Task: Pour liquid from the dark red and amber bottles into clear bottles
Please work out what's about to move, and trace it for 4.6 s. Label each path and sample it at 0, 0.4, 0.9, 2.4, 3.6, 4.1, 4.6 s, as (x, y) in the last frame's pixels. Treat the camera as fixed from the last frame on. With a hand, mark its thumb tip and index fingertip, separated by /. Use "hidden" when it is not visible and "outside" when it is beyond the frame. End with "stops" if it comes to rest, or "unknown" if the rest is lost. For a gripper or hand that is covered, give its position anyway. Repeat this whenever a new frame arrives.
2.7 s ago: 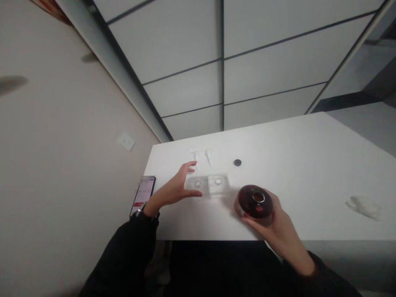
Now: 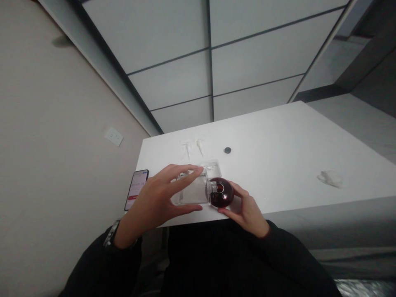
left hand: (200, 205)/(206, 171) (200, 205)/(205, 172) (201, 204)/(204, 171) (200, 204)/(205, 173) (201, 200)/(208, 176) (201, 201)/(210, 177) (201, 201)/(209, 180)

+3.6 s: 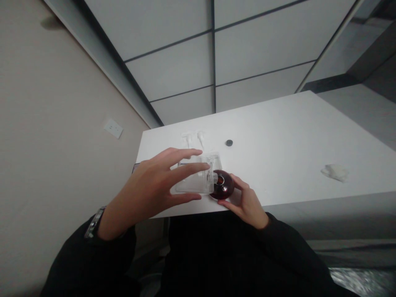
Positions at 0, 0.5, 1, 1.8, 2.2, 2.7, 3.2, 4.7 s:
clear square bottle: (195, 178) (197, 179) (198, 179) (203, 175) (206, 175) (211, 175) (222, 175) (212, 170)
left hand: (199, 191)/(207, 168) (200, 192)/(209, 169) (200, 192)/(208, 171) (207, 191)/(212, 174) (210, 192)/(218, 174) (215, 190)/(222, 176) (219, 190)/(227, 178) (212, 190)/(220, 164)

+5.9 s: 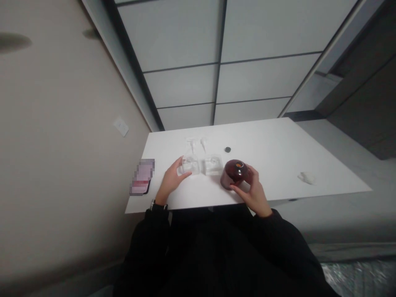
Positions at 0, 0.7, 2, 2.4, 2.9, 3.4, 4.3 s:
dark red glass bottle: (235, 174) (249, 183) (244, 171) (247, 172) (253, 176) (259, 180) (227, 180)
clear square bottle: (188, 167) (190, 174) (188, 160) stops
clear square bottle: (213, 166) (213, 166) (214, 164) (211, 172) (192, 182) (192, 182) (201, 175)
left hand: (190, 172)/(183, 156) (187, 178)/(183, 162) (218, 172)/(204, 153) (217, 179)/(203, 163) (199, 186)/(185, 170) (199, 188)/(186, 171) (204, 190)/(193, 160)
right hand: (229, 185)/(243, 164) (239, 186)/(246, 175) (238, 179)/(244, 167) (239, 180)/(244, 168) unknown

